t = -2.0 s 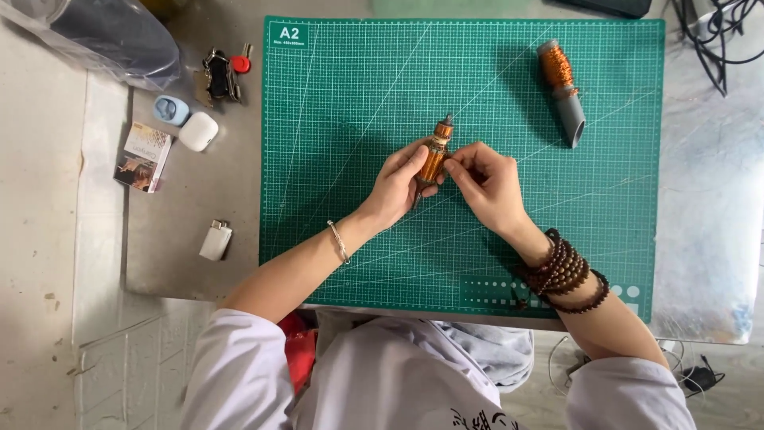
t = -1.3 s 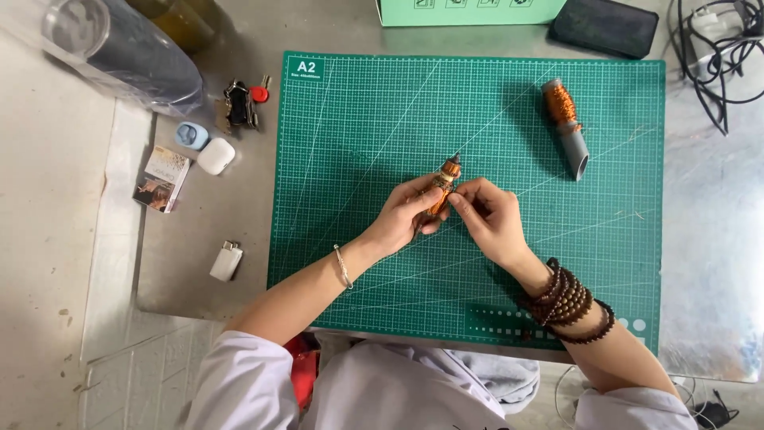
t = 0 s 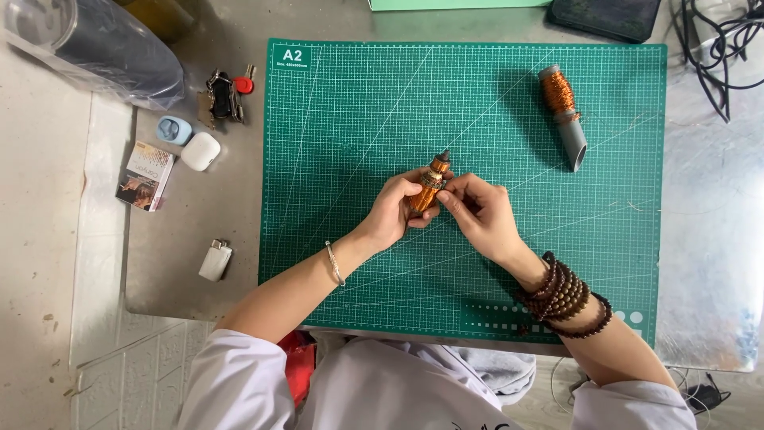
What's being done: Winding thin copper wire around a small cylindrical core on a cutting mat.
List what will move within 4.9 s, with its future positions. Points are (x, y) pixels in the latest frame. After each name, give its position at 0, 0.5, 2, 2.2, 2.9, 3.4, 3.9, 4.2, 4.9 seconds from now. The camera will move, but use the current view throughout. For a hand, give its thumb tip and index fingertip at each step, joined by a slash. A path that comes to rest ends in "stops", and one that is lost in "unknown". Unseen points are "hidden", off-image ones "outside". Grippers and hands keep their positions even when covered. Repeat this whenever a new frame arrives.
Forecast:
left hand: (421, 188)/(448, 174) (433, 178)/(446, 162) (433, 180)/(443, 160) (430, 177)/(443, 157) (421, 181)/(441, 161) (422, 190)/(441, 170) (420, 187)/(442, 171) stops

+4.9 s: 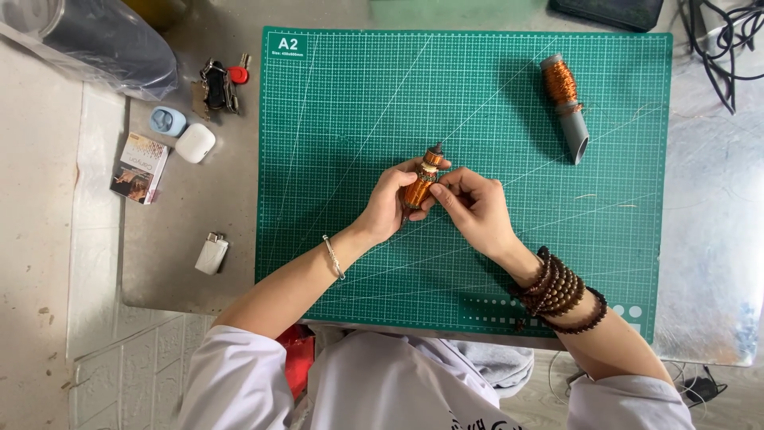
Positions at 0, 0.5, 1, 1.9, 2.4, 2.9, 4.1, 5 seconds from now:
copper-wound motor armature: (421, 184) (432, 175) (429, 172) (431, 173) (433, 172) (428, 171) (431, 180) (422, 179)
left hand: (417, 177)/(442, 163) (434, 183)/(442, 154) (430, 174)/(438, 150) (429, 176)/(443, 152) (432, 177)/(443, 155) (428, 173)/(439, 151) (441, 189)/(450, 170) (429, 189)/(439, 168)
right hand: (434, 187)/(434, 193) (440, 182)/(441, 189) (442, 179)/(442, 186) (442, 178)/(441, 183) (445, 179)/(444, 182) (445, 184)/(443, 184) (452, 191)/(449, 194) (469, 180)/(468, 185)

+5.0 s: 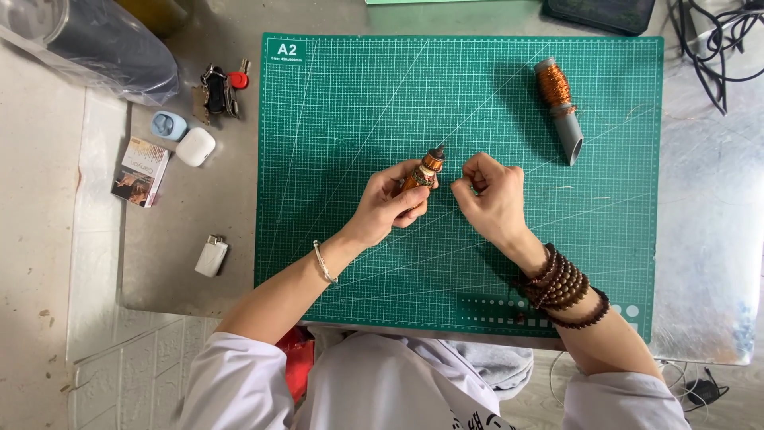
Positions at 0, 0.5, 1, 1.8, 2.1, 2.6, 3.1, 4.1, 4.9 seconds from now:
copper-wound motor armature: (419, 180) (411, 178) (389, 162) (355, 138) (340, 130) (316, 116) (302, 112) (414, 180) (423, 183)
thin copper wire strand: hidden (447, 181) (441, 169) (437, 155) (433, 148) hidden hidden hidden hidden
left hand: (427, 190)/(436, 170) (419, 184)/(432, 162) (396, 165)/(411, 143) (356, 135)/(373, 115) (339, 128)/(354, 107) (311, 115)/(328, 94) (296, 111)/(311, 90) (425, 188)/(427, 169) (418, 176)/(435, 159)
right hand: (466, 182)/(465, 187) (478, 177)/(479, 184) (491, 173)/(492, 181) (507, 165)/(508, 173) (513, 162)/(516, 168) (544, 153)/(547, 158) (575, 138)/(582, 153) (433, 193)/(430, 193) (436, 187)/(436, 196)

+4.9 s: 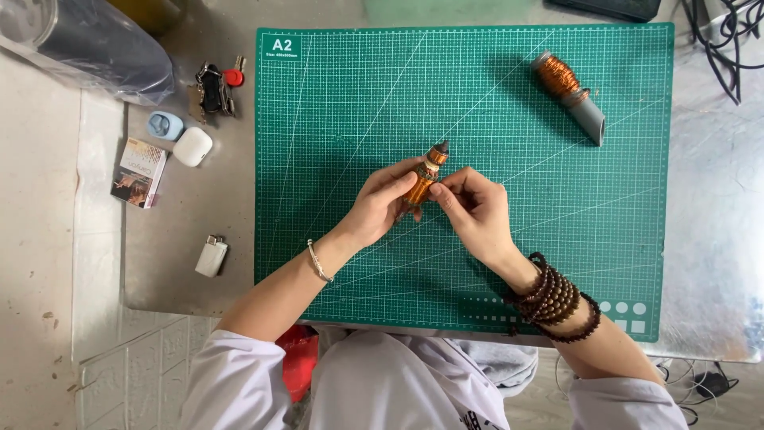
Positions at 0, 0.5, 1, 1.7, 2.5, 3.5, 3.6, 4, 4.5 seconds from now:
copper-wound motor armature: (423, 182) (422, 175) (421, 178) (420, 178) (425, 177) (418, 174) (417, 173) (417, 173) (413, 168)
left hand: (417, 175)/(435, 157) (420, 176)/(434, 158) (417, 173)/(438, 158) (415, 172)/(435, 160) (419, 173)/(437, 158) (413, 171)/(434, 155) (411, 169)/(432, 155) (411, 168)/(434, 155) (398, 160)/(424, 145)

